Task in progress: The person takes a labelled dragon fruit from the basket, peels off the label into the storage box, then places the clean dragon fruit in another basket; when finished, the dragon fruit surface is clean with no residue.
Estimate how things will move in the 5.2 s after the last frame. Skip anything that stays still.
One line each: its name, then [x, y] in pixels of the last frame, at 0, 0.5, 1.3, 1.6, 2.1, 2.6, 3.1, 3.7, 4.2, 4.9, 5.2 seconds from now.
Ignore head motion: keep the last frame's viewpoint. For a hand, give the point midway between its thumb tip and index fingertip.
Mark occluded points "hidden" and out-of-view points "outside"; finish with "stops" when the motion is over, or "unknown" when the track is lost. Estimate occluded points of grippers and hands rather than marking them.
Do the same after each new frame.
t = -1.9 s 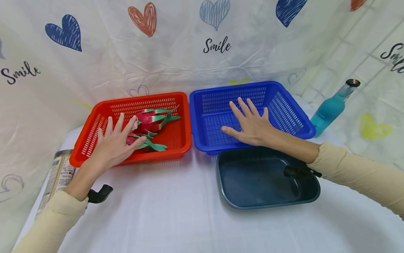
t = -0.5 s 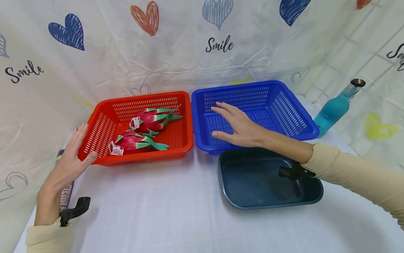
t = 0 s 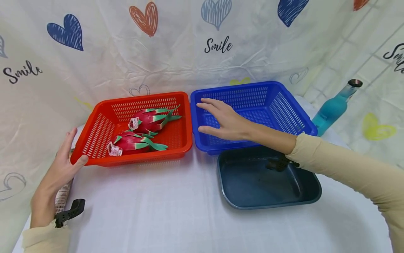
right hand: [204, 117] [179, 113] [132, 126] [126, 130] [118, 133] [113, 137] [113, 138] [117, 141] [116, 142] [119, 140] [119, 136]

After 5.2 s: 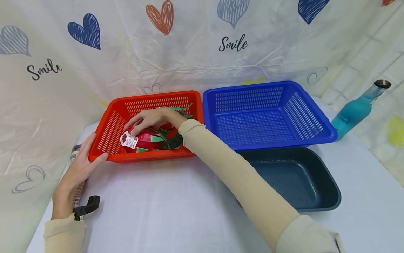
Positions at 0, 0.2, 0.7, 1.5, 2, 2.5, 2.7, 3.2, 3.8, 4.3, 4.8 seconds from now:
red dragon fruit: [145, 141] [144, 140] [143, 137] [139, 132] [137, 130] [136, 135] [137, 145] [154, 176] [180, 203] [183, 197] [184, 193]
white printed fruit label: [129, 141] [128, 138] [126, 134] [121, 127] [116, 124] [114, 129] [116, 139] [134, 176] [164, 207] [167, 202] [169, 197]
right hand: [132, 134] [132, 132] [129, 127] [124, 120] [118, 115] [116, 119] [118, 127] [137, 164] [166, 196] [169, 194] [171, 190]

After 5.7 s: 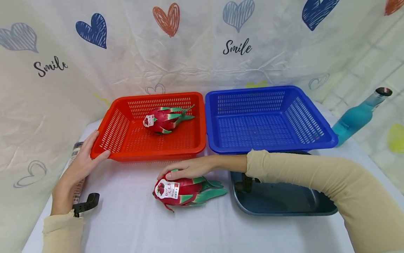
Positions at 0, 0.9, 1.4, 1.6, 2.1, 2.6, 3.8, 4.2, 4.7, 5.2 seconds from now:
left hand: [107, 140] [108, 140] [146, 164] [160, 180] [172, 189] [176, 189] stops
right hand: [168, 179] [170, 172] [175, 177] [177, 182] [182, 186] [186, 188] [176, 187] [172, 187] [171, 183] [172, 182]

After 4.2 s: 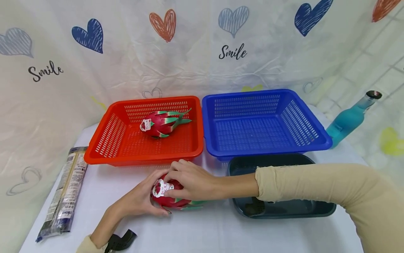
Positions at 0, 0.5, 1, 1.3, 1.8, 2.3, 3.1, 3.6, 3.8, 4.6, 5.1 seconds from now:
right hand: [170, 191] [169, 186] [170, 186] [170, 186] [170, 184] stops

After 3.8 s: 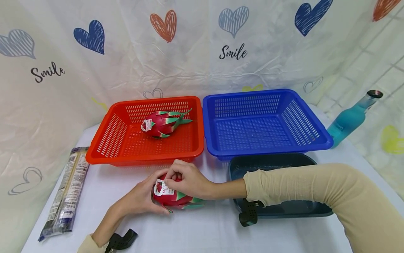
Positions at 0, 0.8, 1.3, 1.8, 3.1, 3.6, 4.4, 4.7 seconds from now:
white printed fruit label: [163, 188] [164, 188] [164, 188] [164, 188] [162, 188] [158, 183] [161, 200] [173, 198]
right hand: [172, 183] [173, 182] [173, 182] [172, 182] [171, 182] [170, 175] [173, 190] [183, 191]

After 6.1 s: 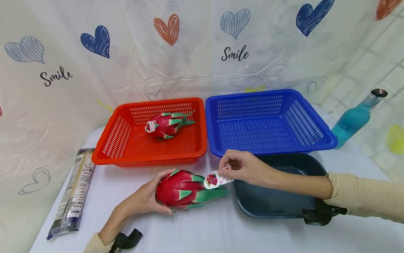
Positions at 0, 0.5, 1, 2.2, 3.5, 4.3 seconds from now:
white printed fruit label: [217, 179] [233, 173] [241, 170] [247, 175] stops
right hand: [226, 174] [242, 169] [250, 168] [256, 176] stops

